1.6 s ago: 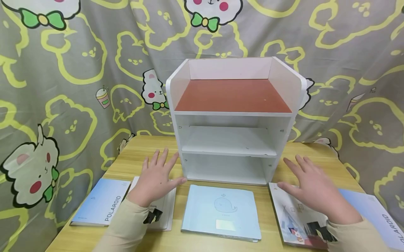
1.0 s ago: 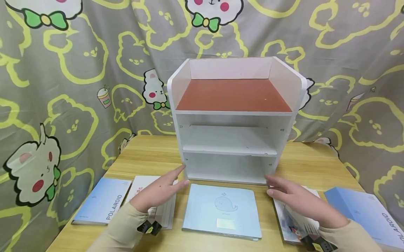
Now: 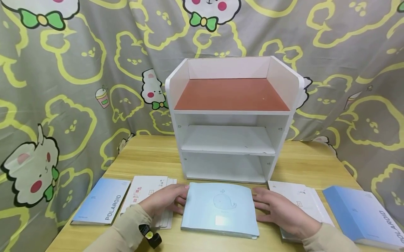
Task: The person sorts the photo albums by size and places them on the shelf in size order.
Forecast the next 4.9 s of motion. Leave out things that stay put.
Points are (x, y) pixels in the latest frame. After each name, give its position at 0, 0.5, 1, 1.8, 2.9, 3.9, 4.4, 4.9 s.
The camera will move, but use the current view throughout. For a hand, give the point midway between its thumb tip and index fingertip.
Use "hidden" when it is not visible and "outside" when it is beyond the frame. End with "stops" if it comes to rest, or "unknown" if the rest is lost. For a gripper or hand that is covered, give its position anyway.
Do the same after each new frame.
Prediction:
large light blue whale album: (220, 209) (216, 205) (218, 196) (221, 189) (228, 143) (228, 104) (229, 101) (230, 95)
left hand: (190, 189) (191, 188) (195, 188) (192, 182) (187, 134) (197, 99) (210, 122) (212, 120)
right hand: (256, 194) (251, 198) (248, 196) (243, 197) (257, 154) (257, 110) (256, 122) (254, 126)

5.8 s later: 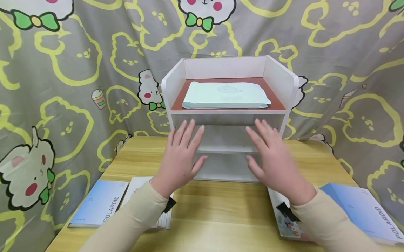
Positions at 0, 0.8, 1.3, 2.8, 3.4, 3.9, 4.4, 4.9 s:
white album with furniture illustration: (136, 189) (136, 189) (148, 202) (189, 208) (215, 209) (217, 206) (217, 207) (218, 202)
left hand: (205, 143) (185, 182) (156, 193) (191, 201) (212, 202) (205, 187) (202, 204) (206, 196)
right hand: (249, 144) (237, 186) (240, 193) unknown

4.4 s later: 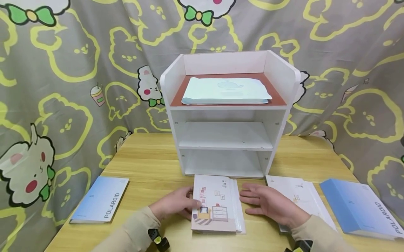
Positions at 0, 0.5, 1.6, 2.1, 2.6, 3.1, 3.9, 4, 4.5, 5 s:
white album with furniture illustration: (217, 204) (218, 198) (204, 145) (200, 136) (199, 135) (201, 132) (202, 128) stops
left hand: (202, 201) (206, 193) (187, 148) (182, 143) (193, 162) (193, 163) (195, 158) (195, 158) (198, 158) (199, 160)
right hand: (248, 189) (238, 195) (217, 162) (213, 152) (215, 162) (217, 165) (219, 162) (219, 162) (230, 173) (288, 183)

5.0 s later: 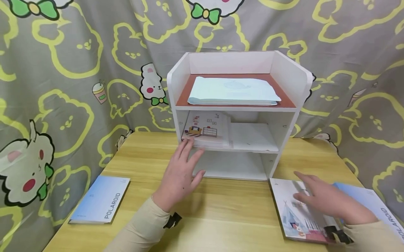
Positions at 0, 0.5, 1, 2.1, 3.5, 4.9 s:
white album with tent illustration: (304, 211) (302, 213) (276, 214) (241, 208) (241, 186) (251, 140)
left hand: (204, 161) (208, 169) (212, 181) (217, 191) (226, 187) (227, 151)
right hand: (294, 186) (297, 199) (271, 202) (257, 188) (254, 189) (257, 157)

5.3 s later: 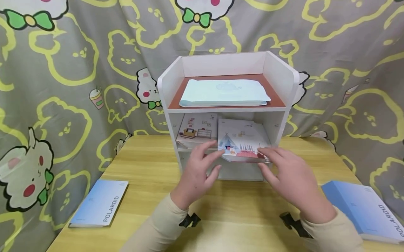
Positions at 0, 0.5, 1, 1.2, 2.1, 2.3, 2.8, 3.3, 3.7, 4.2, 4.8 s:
white album with tent illustration: (244, 139) (243, 135) stops
blue Polaroid album: (100, 203) (100, 203) (100, 203) (100, 203) (100, 203) (100, 203) (100, 203) (107, 202) (111, 201) (141, 200) (188, 202)
left hand: (224, 160) (230, 169) (229, 165) (230, 166) (227, 171) (215, 178) (153, 188) unknown
right hand: (259, 159) (256, 168) (251, 171) (251, 172) (250, 183) (247, 200) (252, 207) (253, 204) stops

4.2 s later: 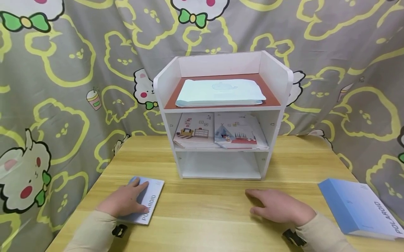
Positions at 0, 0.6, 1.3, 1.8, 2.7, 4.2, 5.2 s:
blue Polaroid album: (138, 200) (185, 202) (215, 204) (215, 203) (211, 187) (200, 168) (200, 164)
left hand: (148, 198) (187, 204) (216, 203) (210, 201) (206, 194) (198, 202) (198, 194)
right hand: (249, 202) (248, 201) (247, 204) (229, 214) (226, 209) (213, 203) (212, 195)

